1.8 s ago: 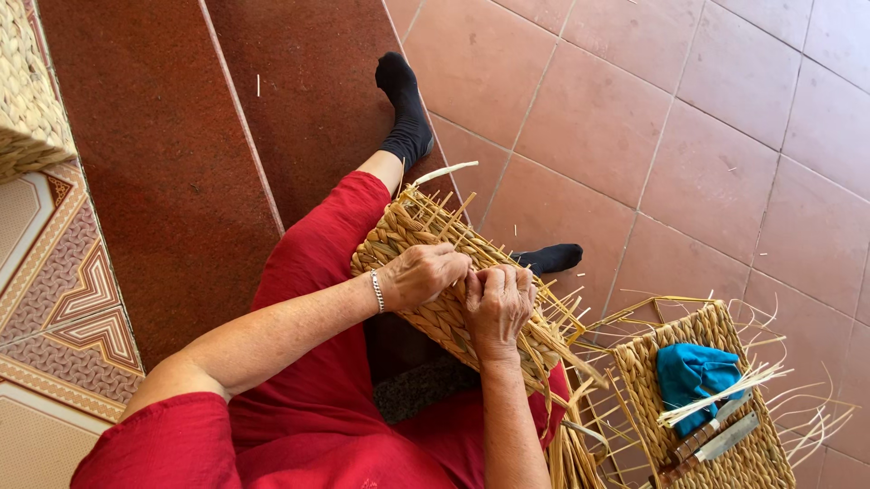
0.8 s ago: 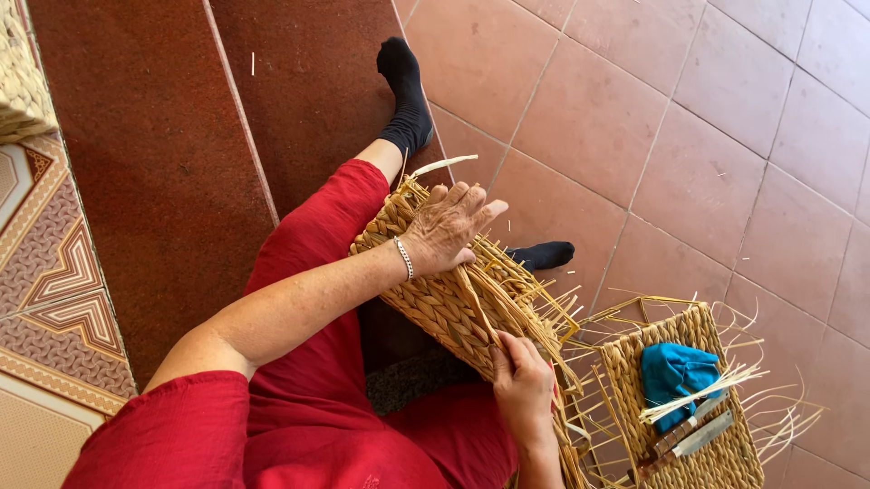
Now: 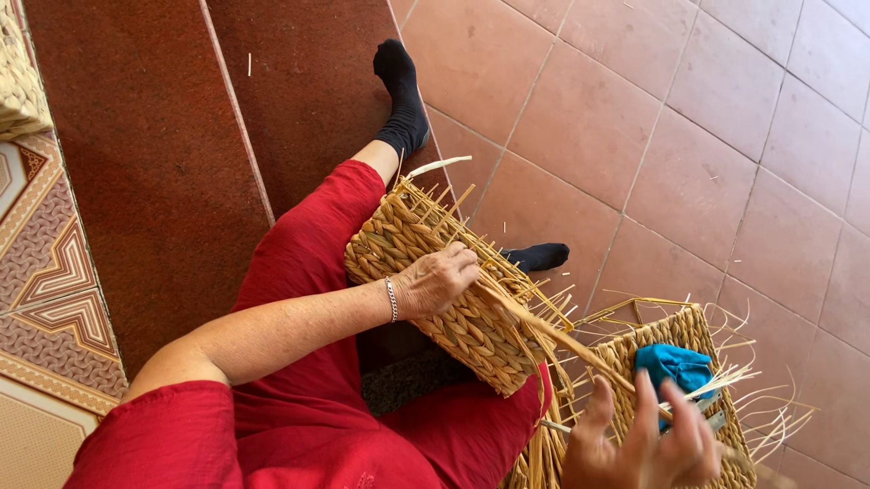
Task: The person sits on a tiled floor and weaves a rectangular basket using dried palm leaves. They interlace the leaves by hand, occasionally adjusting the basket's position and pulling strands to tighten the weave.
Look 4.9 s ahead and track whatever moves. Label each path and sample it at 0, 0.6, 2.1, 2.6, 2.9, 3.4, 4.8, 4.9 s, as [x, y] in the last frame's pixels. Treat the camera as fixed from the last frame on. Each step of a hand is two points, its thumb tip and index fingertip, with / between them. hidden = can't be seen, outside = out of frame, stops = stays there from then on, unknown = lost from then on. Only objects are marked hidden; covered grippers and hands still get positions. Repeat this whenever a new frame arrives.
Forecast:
left hand: [470, 278]/[465, 275] [482, 264]/[477, 239] [360, 223]/[369, 213] [410, 215]/[393, 197] [411, 216]/[399, 196] [412, 219]/[393, 163] [396, 211]/[388, 167] [394, 211]/[387, 166]
right hand: [593, 387]/[615, 382] [485, 287]/[483, 274] [510, 286]/[511, 282] [500, 278]/[492, 278] [510, 282]/[502, 289] [522, 305]/[514, 309] [524, 350]/[518, 340] [543, 361]/[530, 353]

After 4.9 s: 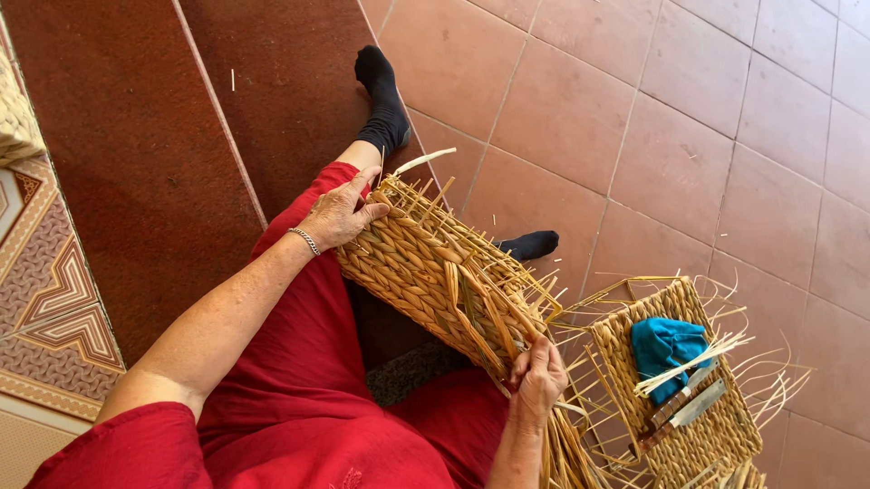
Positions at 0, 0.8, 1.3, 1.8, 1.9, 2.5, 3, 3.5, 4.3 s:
left hand: [385, 208]/[375, 166] [467, 252]/[459, 261] [475, 270]/[467, 272] [453, 283]/[484, 277] [458, 289]/[482, 282] [463, 281]/[486, 269] [478, 286]/[481, 278] [478, 269]/[475, 267] [485, 281]/[486, 277]
right hand: [542, 341]/[529, 336] [620, 418]/[608, 403] [462, 316]/[476, 302] [490, 300]/[493, 285] [494, 288]/[496, 276] [501, 286]/[504, 276] [493, 279]/[498, 276] [483, 282]/[498, 289] [486, 318]/[493, 314]

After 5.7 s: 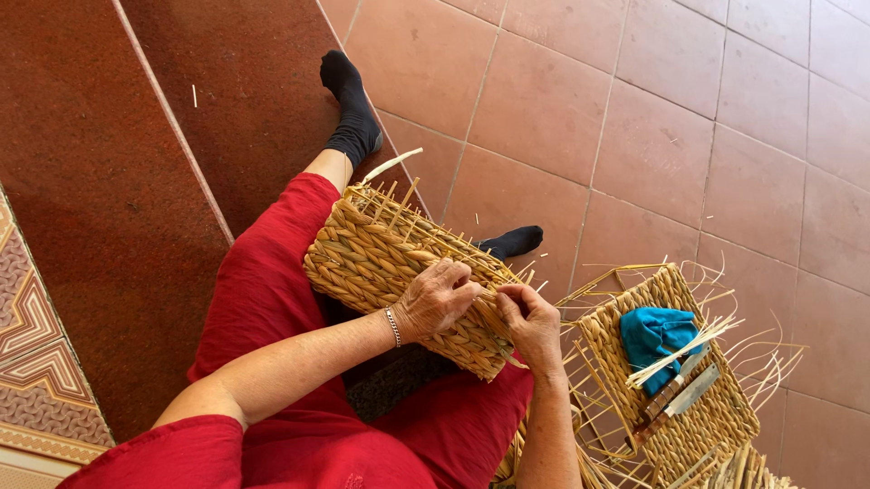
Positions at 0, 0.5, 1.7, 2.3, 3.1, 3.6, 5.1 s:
left hand: [474, 299]/[473, 289] [459, 296]/[457, 294] [475, 279]/[473, 276] [483, 290]/[489, 291] [469, 301]/[475, 297] [488, 278]/[498, 250] [492, 296]/[497, 289]
right hand: [501, 295]/[499, 288] [471, 288]/[476, 287] [508, 323]/[523, 323] [511, 322]/[518, 316] [497, 291]/[515, 294] [521, 324]/[529, 327] [512, 315]/[524, 324]

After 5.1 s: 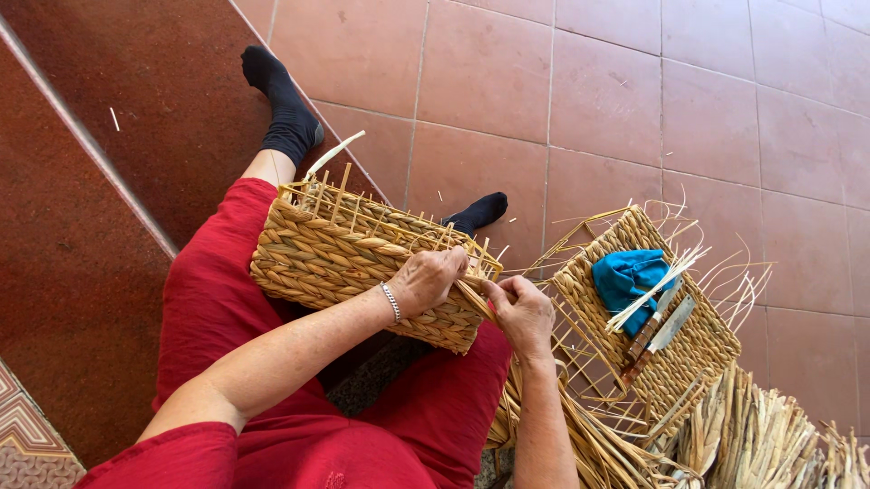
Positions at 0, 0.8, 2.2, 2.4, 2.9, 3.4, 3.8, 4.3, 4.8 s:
partly woven rectangular basket: [374, 265] [372, 266] [352, 257] [353, 258] [359, 260] [367, 263] stops
long dried palm leaf strand: hidden hidden hidden [539, 392] [548, 332] [537, 323] [527, 315] [561, 329] [544, 307]
left hand: [461, 269]/[464, 261] [466, 283]/[484, 275] [461, 272]/[458, 268] [462, 272]/[458, 268] [463, 277]/[462, 270] [458, 291]/[463, 287] [452, 296]/[455, 295] [468, 277]/[470, 272] [479, 281]/[485, 271]
right hand: [485, 284]/[498, 291] [505, 296]/[509, 285] [514, 337]/[519, 344] [504, 357]/[510, 353] [597, 322]/[598, 318] [791, 361]/[799, 357] [482, 288]/[489, 285] [476, 285]/[488, 282] [493, 324]/[505, 312]

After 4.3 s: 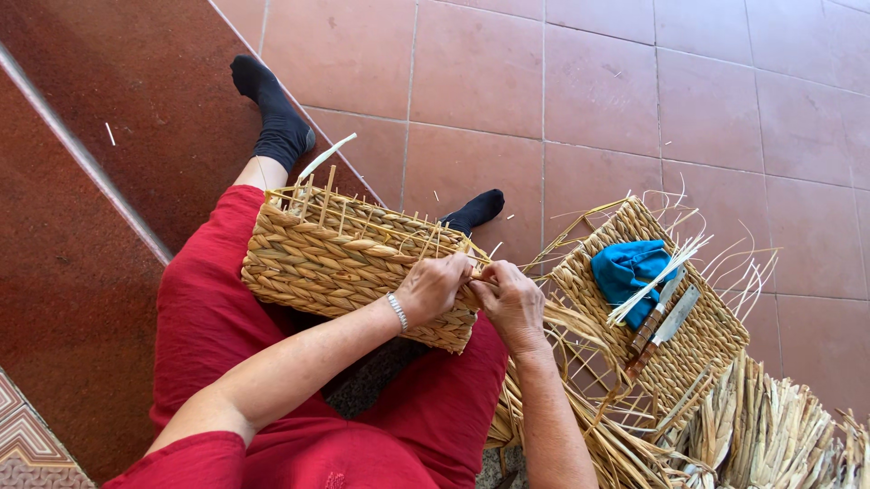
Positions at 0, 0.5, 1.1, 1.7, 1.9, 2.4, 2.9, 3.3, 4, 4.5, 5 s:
partly woven rectangular basket: [364, 268] [365, 266] [362, 264] [359, 261] [361, 263] [369, 266] [362, 265] [359, 264] [357, 264] [358, 265] [432, 287]
long dried palm leaf strand: [560, 323] [542, 301] [522, 231] [521, 226] [519, 229] [452, 236] [483, 266] [517, 281] [508, 294] [491, 297] [483, 274]
left hand: [465, 274]/[466, 269] [477, 278]/[482, 267] [478, 270]/[484, 257] [501, 297]/[475, 283] [497, 291]/[480, 277] [451, 298]/[467, 280] [476, 294]/[477, 281] [479, 290]/[475, 287] [493, 274]/[475, 287] [498, 279]/[478, 278] [431, 237]/[423, 245]
right hand: [474, 282]/[485, 279] [492, 320]/[504, 308] [501, 270]/[501, 264] [486, 259]/[495, 261] [487, 255]/[497, 261] [498, 273]/[491, 267] [522, 278]/[513, 266] [552, 294]/[539, 287] [526, 297]/[532, 297] [489, 279]/[490, 291] [524, 304]/[524, 311]

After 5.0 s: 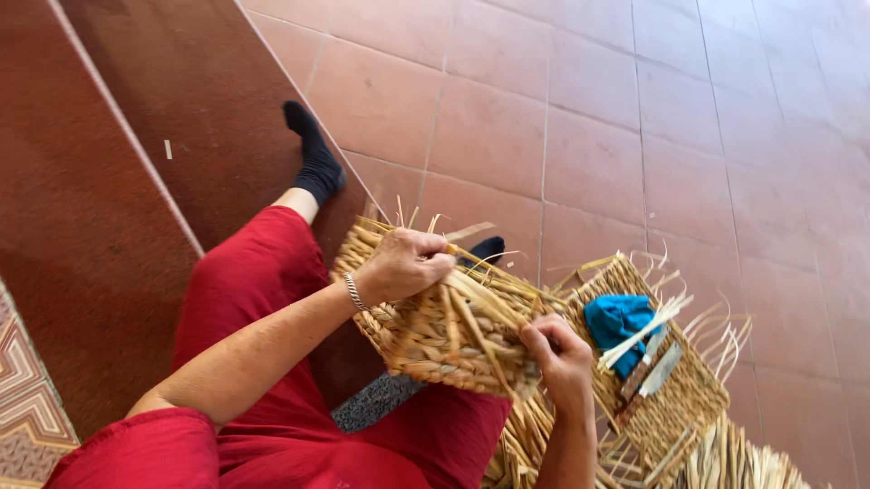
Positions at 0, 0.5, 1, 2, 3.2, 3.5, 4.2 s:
partly woven rectangular basket: [442, 310] [412, 320] [404, 322] [416, 317] [411, 322] stops
long dried palm leaf strand: [489, 302] [438, 306] [435, 292] hidden hidden hidden hidden
left hand: [447, 262]/[438, 269] [397, 275]/[384, 264] [407, 303]/[410, 283] [414, 278]/[415, 269] [404, 316]/[420, 299] [416, 308]/[417, 297] [398, 317]/[396, 298]
right hand: [524, 333]/[524, 341] [481, 330]/[488, 332] [448, 302]/[459, 297] [442, 321]/[456, 334] [429, 336]/[431, 313] [439, 323]/[439, 313] [452, 307]/[460, 299]

